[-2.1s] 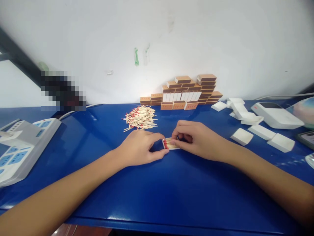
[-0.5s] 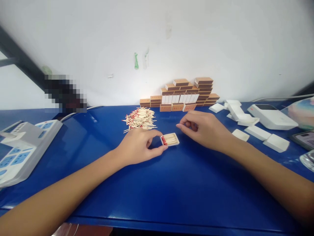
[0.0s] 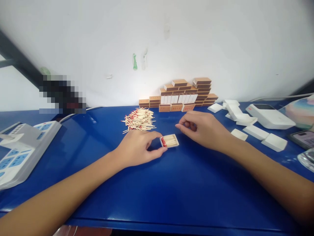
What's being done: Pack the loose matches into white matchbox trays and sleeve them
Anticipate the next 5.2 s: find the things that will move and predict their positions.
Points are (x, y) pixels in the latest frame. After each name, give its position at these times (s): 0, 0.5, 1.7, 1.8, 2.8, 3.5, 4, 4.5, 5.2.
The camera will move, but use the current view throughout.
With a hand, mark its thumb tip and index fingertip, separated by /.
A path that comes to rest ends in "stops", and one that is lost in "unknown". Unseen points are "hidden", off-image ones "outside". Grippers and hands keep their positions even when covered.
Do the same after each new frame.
white matchbox tray with matches: (169, 141) (166, 136) (163, 128) (163, 128) (162, 122) hidden hidden hidden hidden
brown matchbox sleeve: (202, 81) (202, 81) (221, 79) (208, 87) (175, 117) (163, 128) (145, 103) (143, 98) (143, 98)
left hand: (164, 147)/(162, 139) (161, 142)/(159, 134) (160, 135)/(157, 129) (160, 135)/(156, 129) (158, 130)/(156, 119) (165, 141)/(159, 120) (143, 111)/(141, 103) (142, 101)/(139, 95) (153, 133)/(155, 129)
right hand: (179, 126)/(182, 129) (209, 102)/(213, 103) (225, 83)/(231, 87) (212, 89)/(217, 94) (181, 114)/(178, 110) (171, 132)/(163, 115) (174, 128)/(170, 118) (193, 114)/(196, 119) (196, 133)/(205, 130)

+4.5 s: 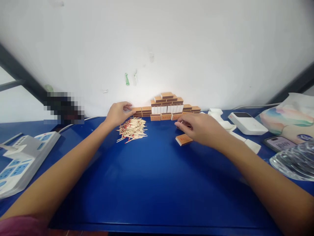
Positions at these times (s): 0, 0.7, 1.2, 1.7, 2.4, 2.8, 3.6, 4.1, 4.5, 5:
white matchbox tray: (211, 144) (211, 144) (211, 144) (215, 142) (181, 150) (158, 156) (146, 158) (146, 155) (145, 155) (146, 153)
brown matchbox sleeve: (184, 139) (181, 137) (187, 129) stops
brown matchbox sleeve: (179, 129) (179, 129) (191, 123) (201, 122) stops
small bunch of red-tipped matches: hidden hidden hidden hidden hidden hidden (138, 137) (150, 137) (155, 138) (164, 136)
left hand: (135, 112)/(133, 107) (143, 142)/(145, 139) (144, 146)/(145, 143) (147, 150)/(146, 147) (154, 161)/(151, 158) (160, 170)/(156, 150) (153, 163)/(149, 157) (153, 160)/(150, 151) (152, 159)/(150, 150) (151, 158)/(150, 149)
right hand: (178, 125)/(182, 128) (182, 141)/(190, 138) (187, 134)/(189, 129) (206, 127)/(214, 125) unknown

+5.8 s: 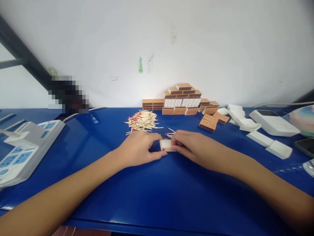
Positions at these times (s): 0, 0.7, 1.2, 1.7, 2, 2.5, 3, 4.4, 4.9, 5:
white matchbox tray: (168, 146) (171, 150) (170, 146) (168, 146) (169, 145) (169, 146) (173, 154) (175, 156) (171, 148) (177, 159)
red-tipped match: hidden (172, 135) (175, 132) (168, 148) hidden hidden hidden hidden hidden hidden
left hand: (164, 152)/(162, 143) (167, 158)/(165, 146) (166, 154)/(163, 144) (166, 154)/(164, 143) (166, 154)/(163, 143) (167, 154)/(163, 144) (169, 161)/(166, 150) (170, 165)/(168, 153) (169, 157)/(166, 147) (173, 167)/(170, 156)
right hand: (173, 146)/(178, 151) (177, 135)/(180, 135) (179, 132)/(183, 135) (171, 145)/(174, 148) (175, 143)/(179, 146) (177, 145)/(181, 149) (176, 138)/(175, 137) (174, 140)/(178, 143) (173, 138)/(176, 141) (171, 136)/(174, 139)

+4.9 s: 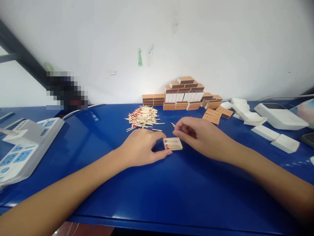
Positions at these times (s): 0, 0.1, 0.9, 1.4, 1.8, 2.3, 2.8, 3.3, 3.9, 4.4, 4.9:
white matchbox tray: (173, 144) (180, 155) (175, 147) (176, 147) (171, 142) (184, 162) (167, 138) (173, 144) (180, 158) (165, 136) (169, 141)
red-tipped match: (173, 125) (173, 125) (175, 126) (175, 128) (171, 142) hidden hidden hidden hidden hidden hidden
left hand: (171, 153)/(167, 143) (175, 163)/(172, 152) (172, 155)/(168, 145) (171, 155)/(168, 144) (170, 149)/(164, 140) (179, 169)/(173, 158) (166, 144)/(161, 137) (169, 152)/(165, 144) (175, 165)/(170, 154) (164, 141)/(158, 137) (165, 148)/(159, 139)
right hand: (175, 134)/(178, 137) (173, 132)/(176, 135) (177, 131)/(181, 132) (180, 127)/(183, 130) (177, 138)/(179, 142) (163, 131)/(165, 131) (169, 131)/(172, 133) (165, 123)/(168, 125) (161, 121)/(161, 121) (172, 127)/(174, 130) (158, 118)/(158, 117)

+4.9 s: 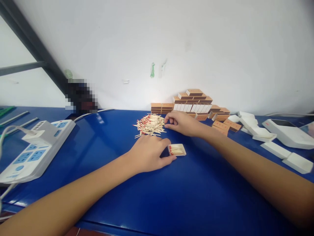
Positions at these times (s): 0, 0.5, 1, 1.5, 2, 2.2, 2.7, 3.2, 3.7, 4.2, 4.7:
white matchbox tray: (177, 150) (173, 147) (184, 162) (184, 162) (178, 151) (176, 149) (177, 148) (180, 153) (181, 155) stops
small bunch of red-tipped matches: hidden hidden hidden (151, 125) (167, 127) (182, 132) (182, 147) (180, 152) (181, 154) hidden hidden
left hand: (173, 157)/(167, 147) (171, 153)/(165, 146) (180, 169)/(173, 158) (180, 170)/(172, 159) (175, 158)/(169, 150) (174, 156)/(168, 147) (174, 156)/(171, 146) (176, 160)/(173, 149) (178, 162)/(174, 151) stops
right hand: (166, 126)/(166, 125) (177, 139)/(180, 141) (157, 126)/(157, 126) (153, 126)/(155, 129) (172, 128)/(176, 130) (188, 134)/(192, 138) (190, 148)/(190, 151) (189, 151)/(187, 154) (189, 151)/(190, 156) (182, 158)/(184, 162) (186, 154)/(188, 157)

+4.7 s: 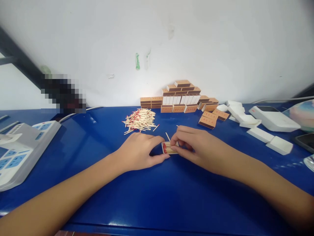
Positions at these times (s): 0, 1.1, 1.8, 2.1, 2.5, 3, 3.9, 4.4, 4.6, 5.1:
white matchbox tray: (170, 148) (168, 142) (170, 141) (168, 140) (158, 125) (158, 128) (167, 136) (169, 141) (168, 139) (166, 138)
left hand: (168, 155)/(163, 147) (165, 151)/(163, 140) (166, 149)/(163, 140) (165, 147)/(161, 138) (157, 133)/(152, 126) (156, 135)/(151, 127) (164, 144)/(160, 134) (167, 148)/(164, 140) (166, 146)/(162, 138) (164, 144)/(160, 136)
right hand: (174, 146)/(176, 149) (178, 135)/(174, 134) (173, 133)/(175, 135) (172, 136)/(173, 138) (173, 131)/(175, 135) (175, 137)/(177, 140) (180, 130)/(184, 132) (176, 124)/(174, 127) (171, 131)/(171, 134) (175, 136)/(174, 135)

